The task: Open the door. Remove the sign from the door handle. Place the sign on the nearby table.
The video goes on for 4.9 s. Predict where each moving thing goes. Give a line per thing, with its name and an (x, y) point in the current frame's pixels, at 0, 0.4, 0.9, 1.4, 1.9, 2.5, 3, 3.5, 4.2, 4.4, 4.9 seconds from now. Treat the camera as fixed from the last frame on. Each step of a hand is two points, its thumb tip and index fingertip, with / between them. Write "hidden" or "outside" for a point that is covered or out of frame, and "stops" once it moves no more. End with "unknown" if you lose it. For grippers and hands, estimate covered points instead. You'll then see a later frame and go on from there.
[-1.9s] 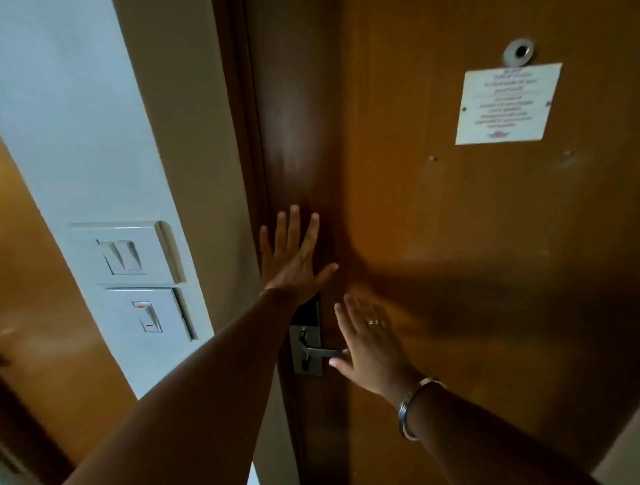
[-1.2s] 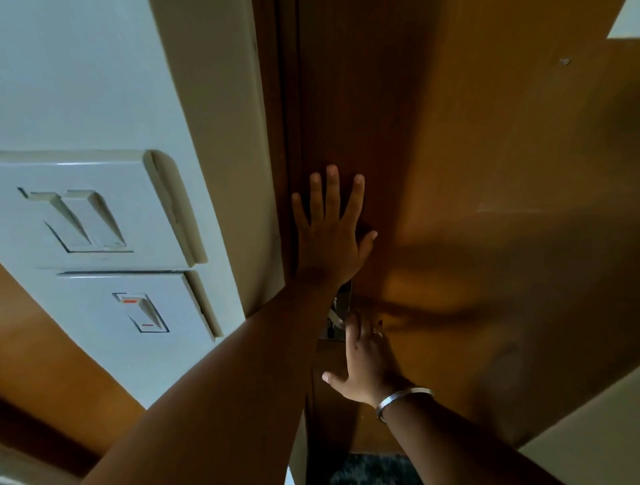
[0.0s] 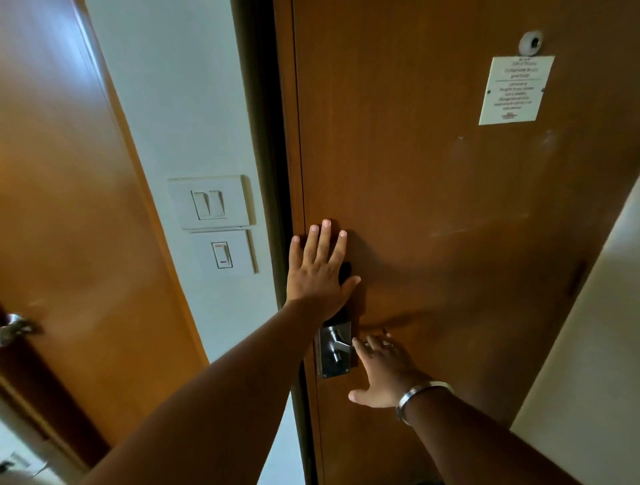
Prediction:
brown wooden door with peephole: (440, 220) (470, 259) (471, 290) (616, 294) outside outside outside outside outside stops
white do-not-disturb sign: hidden hidden hidden (432, 450) outside outside (501, 443) (522, 474) hidden hidden hidden
left hand: (360, 274)/(340, 230) (364, 337)/(368, 280) (356, 390)/(370, 344) (427, 412)/(447, 380) outside outside (556, 446)/(568, 457) (558, 463)/(550, 464) unknown
right hand: (349, 391)/(354, 333) (376, 434)/(384, 375) (379, 410)/(458, 357) (465, 388)/(631, 309) (541, 434)/(554, 324) outside outside outside unknown

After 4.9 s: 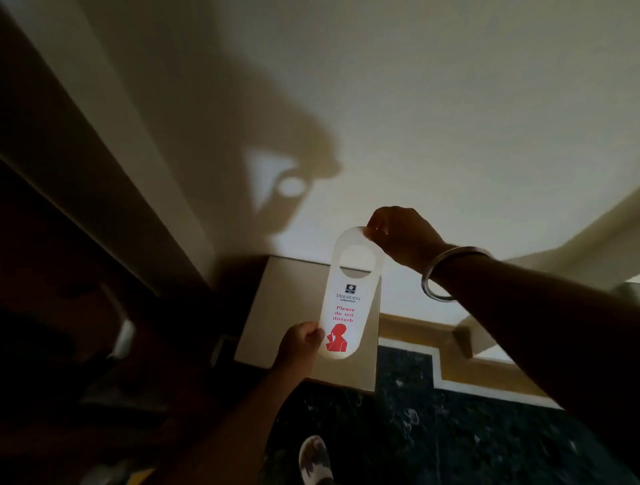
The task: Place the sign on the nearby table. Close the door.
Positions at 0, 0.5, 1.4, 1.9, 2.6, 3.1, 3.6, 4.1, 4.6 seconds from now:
brown wooden door with peephole: (80, 340) (80, 340) (80, 340) outside outside outside outside outside outside
white do-not-disturb sign: (349, 294) (341, 316) (367, 297) hidden hidden hidden hidden hidden hidden
left hand: (322, 328)/(325, 335) (325, 342)/(324, 340) (219, 297)/(182, 275) outside unknown
right hand: (366, 226)/(371, 233) (343, 278)/(344, 277) (237, 234)/(204, 197) (86, 335)/(13, 233) outside outside outside outside outside

